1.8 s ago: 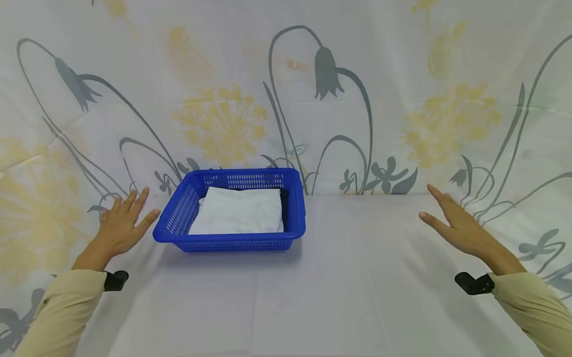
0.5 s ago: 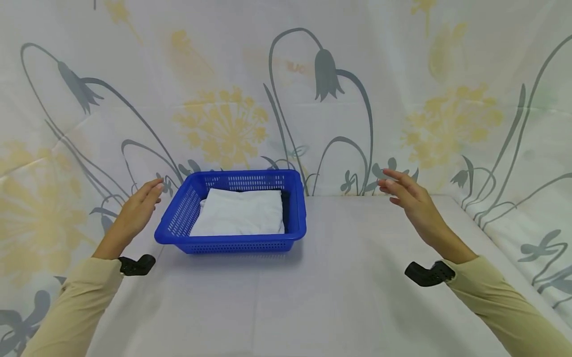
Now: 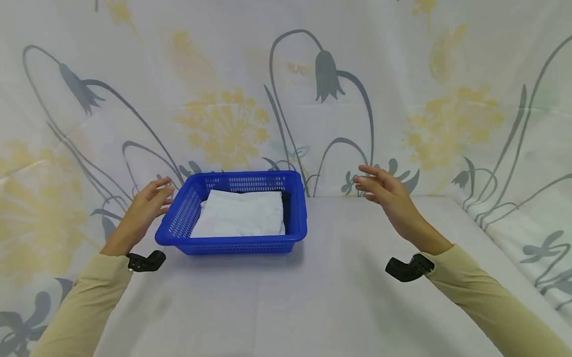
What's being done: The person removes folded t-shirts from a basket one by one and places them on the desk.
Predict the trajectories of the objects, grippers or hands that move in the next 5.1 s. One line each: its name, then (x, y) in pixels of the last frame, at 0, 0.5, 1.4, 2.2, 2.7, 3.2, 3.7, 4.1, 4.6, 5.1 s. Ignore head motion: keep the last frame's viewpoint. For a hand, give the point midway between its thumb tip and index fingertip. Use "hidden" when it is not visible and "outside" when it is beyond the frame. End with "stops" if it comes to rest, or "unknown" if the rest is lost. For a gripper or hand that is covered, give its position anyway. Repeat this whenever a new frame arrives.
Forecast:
left hand: (175, 182) (188, 185) (203, 198) (207, 207) (207, 210) (209, 212) stops
right hand: (360, 175) (336, 175) (297, 185) (272, 202) (271, 203) (271, 207) (270, 209) (268, 210) stops

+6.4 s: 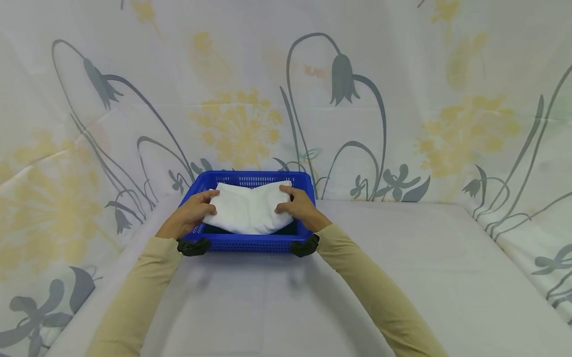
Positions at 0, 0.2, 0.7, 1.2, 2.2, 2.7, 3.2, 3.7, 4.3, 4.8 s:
folded white t-shirt: (249, 208) (249, 208) (253, 205) (261, 200) (290, 193) (313, 193) (337, 192) (363, 195) (383, 200) (390, 207)
left hand: (222, 201) (220, 199) (222, 198) (226, 195) (250, 190) (269, 189) (292, 190) (316, 194) (336, 199) (347, 205)
right hand: (280, 198) (281, 196) (287, 192) (296, 187) (328, 182) (352, 183) (378, 182) (403, 185) (422, 190) (429, 196)

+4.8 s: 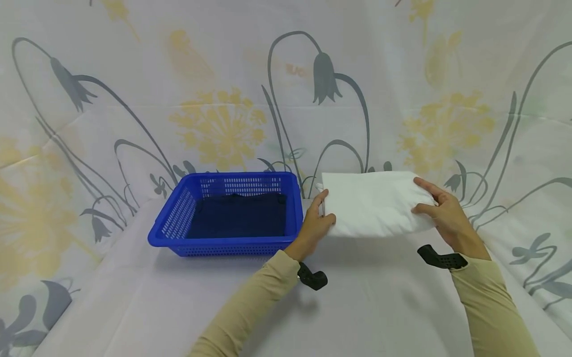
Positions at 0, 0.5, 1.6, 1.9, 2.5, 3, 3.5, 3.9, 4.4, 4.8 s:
folded white t-shirt: (374, 204) (381, 214) (374, 224) (374, 226) stops
left hand: (333, 204) (342, 212) (340, 225) (338, 228) (339, 230) (339, 229) (343, 225) (350, 227) (353, 227) (348, 222)
right hand: (412, 193) (415, 201) (407, 214) (407, 219) (408, 226) (410, 223) (413, 216) (412, 211) (405, 205) (392, 201)

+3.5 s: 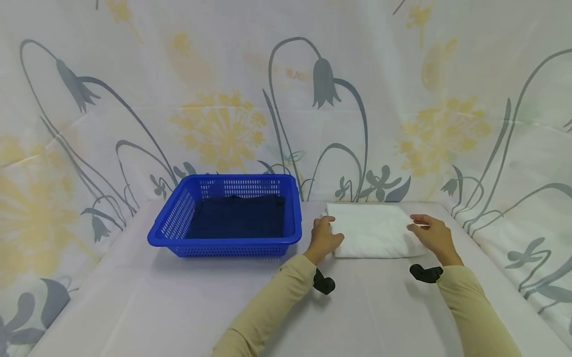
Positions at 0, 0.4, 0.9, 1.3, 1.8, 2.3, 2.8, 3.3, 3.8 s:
left hand: (341, 227) (348, 229) (351, 229) (346, 224) (332, 214) (313, 206) (282, 198) (251, 186) (231, 183)
right hand: (410, 219) (409, 214) (402, 208) (389, 203) (365, 198) (338, 193) (309, 188) (291, 181) (279, 180)

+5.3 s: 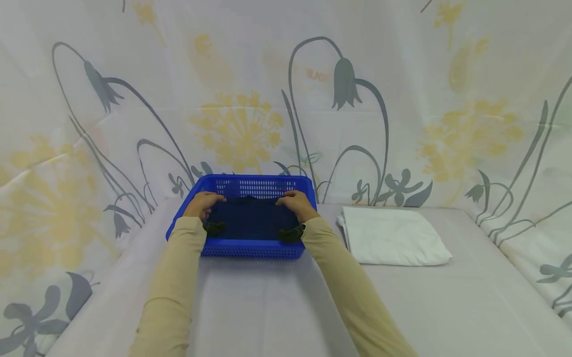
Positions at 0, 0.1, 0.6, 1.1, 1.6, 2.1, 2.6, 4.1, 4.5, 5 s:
folded navy t-shirt: (252, 219) (252, 219) (252, 219) (252, 219) (251, 218) (252, 217) (252, 216) (258, 208) (263, 205) (274, 208)
left hand: (225, 196) (225, 197) (224, 201) (225, 204) (228, 207) (227, 208) (229, 202) (233, 187) (234, 182) (238, 188)
right hand: (283, 198) (283, 198) (281, 204) (278, 208) (277, 210) (280, 211) (279, 206) (292, 188) (300, 185) (316, 186)

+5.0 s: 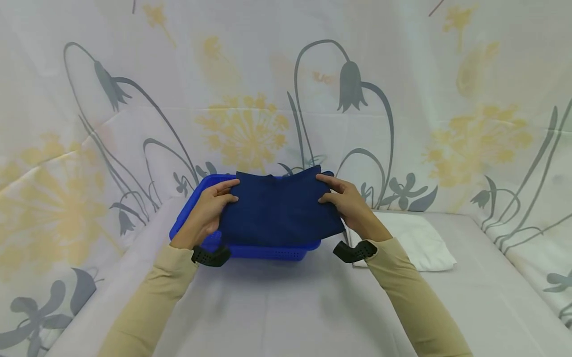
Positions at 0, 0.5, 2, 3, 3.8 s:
folded navy t-shirt: (280, 210) (295, 222) (361, 278) (418, 305) (421, 313)
left hand: (242, 188) (248, 204) (308, 253) (366, 279) (366, 291)
right hand: (320, 188) (339, 201) (407, 255) (459, 280) (460, 298)

